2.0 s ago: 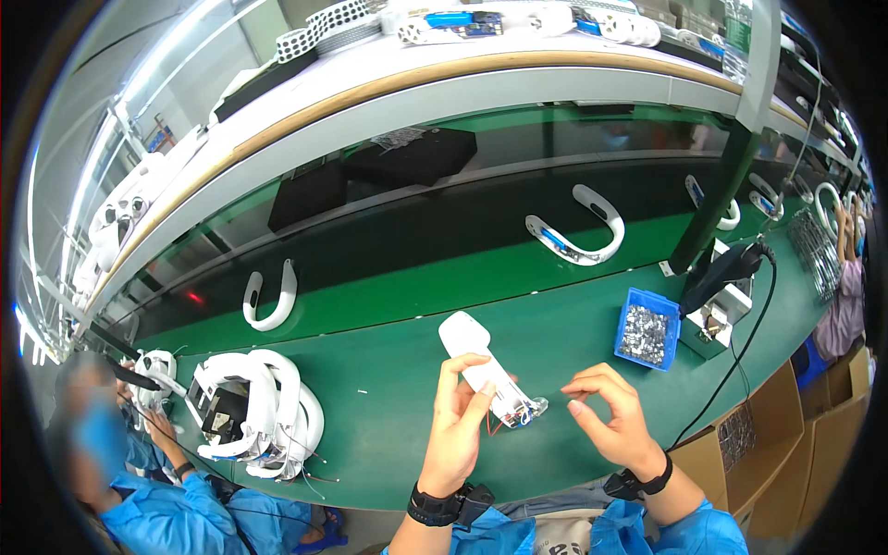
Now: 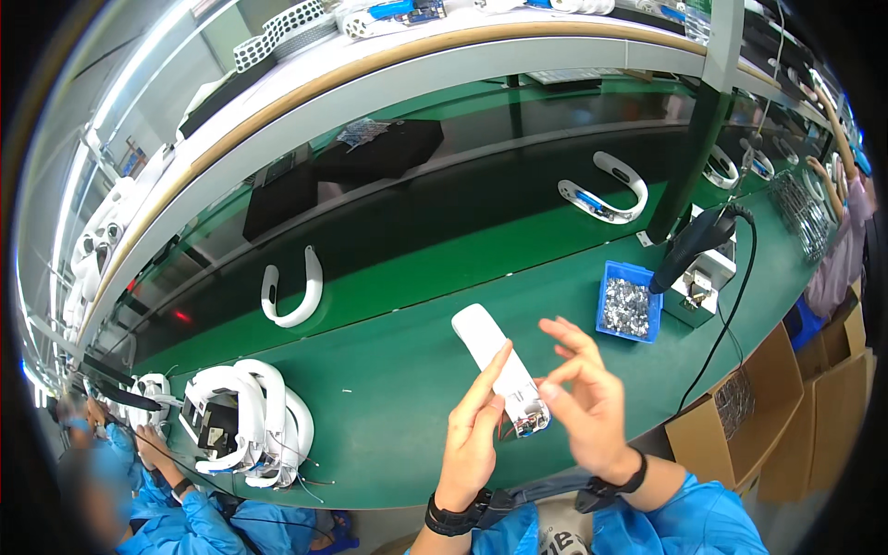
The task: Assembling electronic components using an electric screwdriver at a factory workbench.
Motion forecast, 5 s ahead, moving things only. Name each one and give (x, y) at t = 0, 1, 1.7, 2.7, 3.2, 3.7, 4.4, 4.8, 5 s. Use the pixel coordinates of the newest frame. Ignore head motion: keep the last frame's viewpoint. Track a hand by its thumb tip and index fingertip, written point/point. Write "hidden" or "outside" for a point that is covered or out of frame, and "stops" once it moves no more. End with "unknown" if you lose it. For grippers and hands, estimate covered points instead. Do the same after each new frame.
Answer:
white U-shaped neck fan: (502, 369) (496, 355) (524, 348) (584, 320) (579, 320) (586, 318) (577, 299) (574, 298) (585, 309)
dark electric screwdriver: (692, 246) (692, 246) (692, 246) (760, 251) (746, 254) (791, 251) (737, 251) (715, 249) (745, 256)
left hand: (497, 398)/(500, 349) (513, 392)/(503, 348) (532, 377)/(534, 338) (584, 343)/(591, 323) (577, 343)/(582, 320) (587, 340)/(597, 320) (584, 340)/(591, 323) (585, 339)/(594, 331) (591, 339)/(599, 327)
right hand: (541, 392)/(545, 392) (526, 391)/(535, 375) (773, 359)/(784, 333) (783, 261)/(731, 243) (771, 258)/(720, 253) (822, 291)/(693, 278) (777, 286)/(626, 307) (757, 289)/(613, 305) (779, 287)/(636, 285)

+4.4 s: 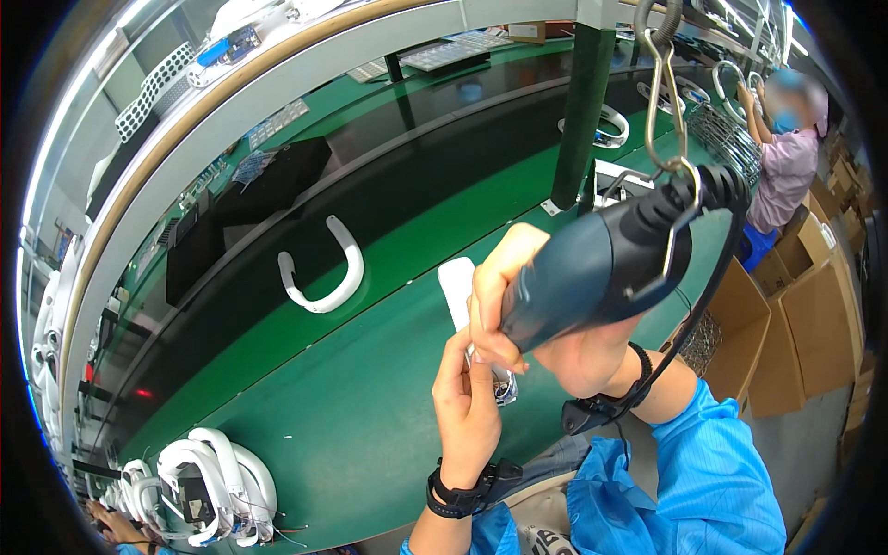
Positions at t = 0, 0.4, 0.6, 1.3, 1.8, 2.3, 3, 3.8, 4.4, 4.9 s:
white U-shaped neck fan: (465, 308) (461, 308) (476, 316) (480, 321) (489, 315) (480, 311) (481, 312) (430, 357) (378, 366) (375, 366)
dark electric screwdriver: (597, 271) (566, 266) (624, 259) (657, 202) (699, 258) (623, 288) (604, 349) (676, 304) (506, 276) (506, 276)
left hand: (481, 351)/(489, 328) (481, 350)/(494, 336) (489, 348)/(499, 331) (497, 356)/(488, 335) (516, 353)/(507, 329) (509, 357)/(503, 332) (503, 360)/(498, 328) (410, 391)/(439, 346) (373, 404)/(385, 349) (376, 403)/(390, 351)
right hand: (689, 293)/(490, 332) (659, 293)/(472, 333) (698, 280)/(498, 302) (694, 202)/(632, 211) (772, 258)/(661, 265) (732, 297)/(565, 305) (725, 355)/(552, 351) (764, 306)/(637, 252) (710, 522)/(705, 504) (744, 372)/(726, 367)

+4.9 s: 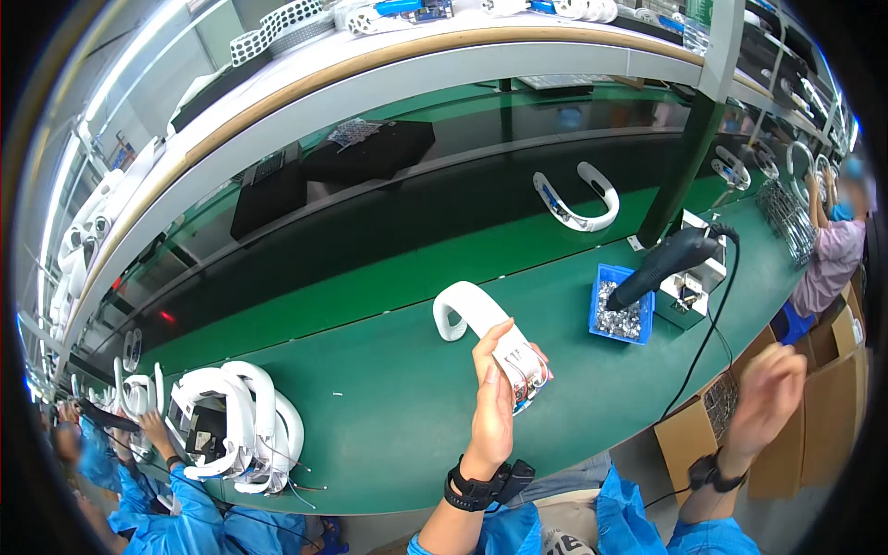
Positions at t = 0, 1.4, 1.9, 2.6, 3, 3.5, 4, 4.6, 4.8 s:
white U-shaped neck fan: (494, 330) (466, 330) (479, 328) (478, 330) (482, 327) (484, 326) (488, 323) stops
left hand: (490, 364)/(508, 321) (517, 369)/(498, 339) (516, 366)/(502, 341) (492, 373)/(500, 339) (492, 369)/(501, 339) (510, 389)/(490, 324) stops
right hand: (785, 378)/(771, 376) (537, 406)/(534, 396) (527, 394)/(525, 380) (525, 378)/(522, 366) (527, 375)/(523, 364) (545, 400)/(529, 382) (536, 396)/(523, 376) (530, 383)/(523, 367) (531, 384)/(523, 370)

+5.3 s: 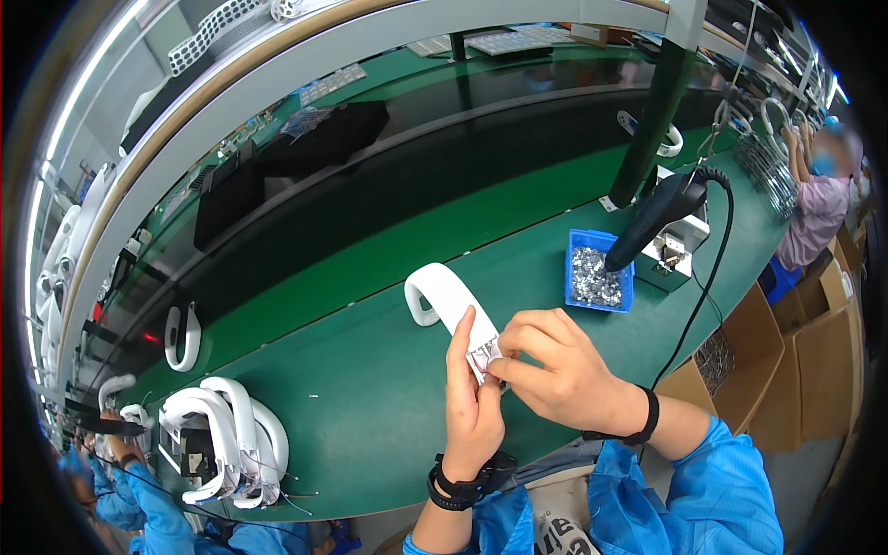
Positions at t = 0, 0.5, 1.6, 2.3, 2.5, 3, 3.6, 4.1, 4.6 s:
white U-shaped neck fan: (459, 308) (466, 316) (419, 215) (412, 237) (499, 200) stops
left hand: (491, 376)/(466, 310) (495, 395)/(464, 309) (424, 230)/(411, 236) (438, 240)/(419, 229) (410, 300)/(416, 289) (426, 319)/(437, 309) (408, 340)/(410, 324) (190, 403)/(213, 427) (224, 404)/(239, 408)
right hand: (515, 379)/(504, 365) (539, 385)/(525, 366) (523, 369)/(516, 370) (534, 356)/(529, 358) (600, 294)/(597, 289) (603, 256)/(602, 250) (607, 307)/(607, 295) (264, 377)/(295, 379) (242, 408)/(269, 417)

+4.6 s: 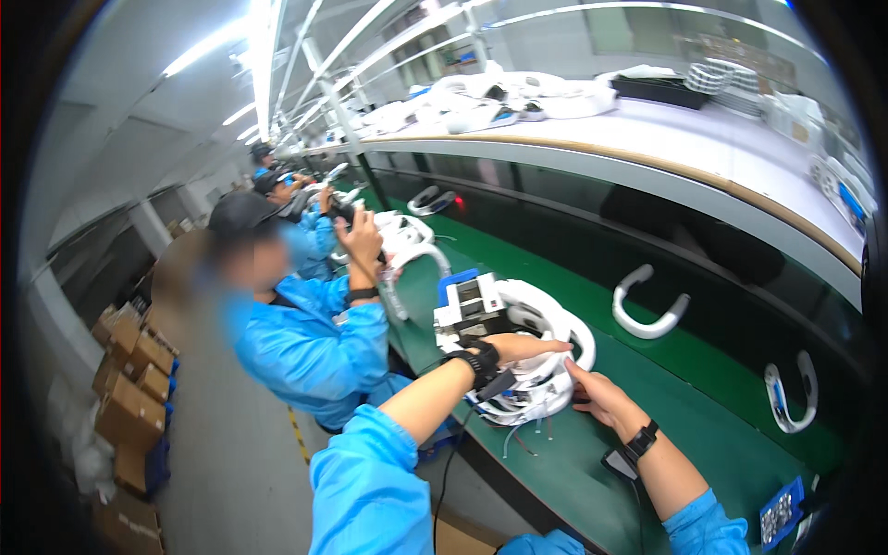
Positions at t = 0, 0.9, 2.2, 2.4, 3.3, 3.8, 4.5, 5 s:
stack of white neck fans: (534, 354) (543, 375) (532, 222) (578, 103) (693, 109) (684, 108) (667, 108) (660, 109)
left hand: (572, 347)/(551, 350) (579, 371)/(587, 381) (518, 259)/(532, 229) (590, 105)/(589, 106) (720, 95)/(701, 102) (692, 67)/(668, 66) (653, 63)/(639, 53) (643, 366)/(647, 372)
right hand: (569, 359)/(558, 379) (604, 379)/(572, 387) (575, 252)/(571, 204) (655, 122)/(627, 88) (710, 105)/(698, 119) (690, 122)/(728, 126) (704, 117)/(734, 107) (722, 499)/(715, 489)

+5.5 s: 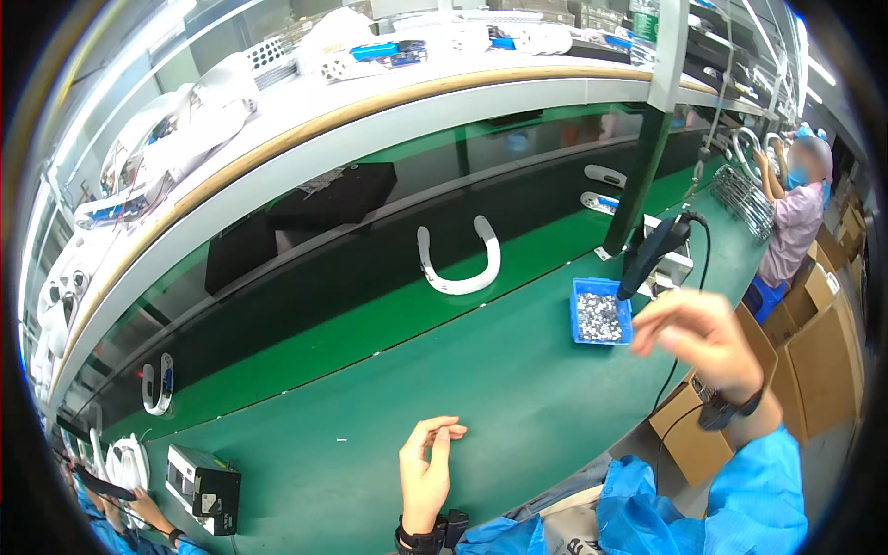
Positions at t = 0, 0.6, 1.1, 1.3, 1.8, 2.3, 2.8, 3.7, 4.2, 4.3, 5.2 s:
right hand: (662, 337)/(638, 319) (854, 218)/(839, 178) unknown

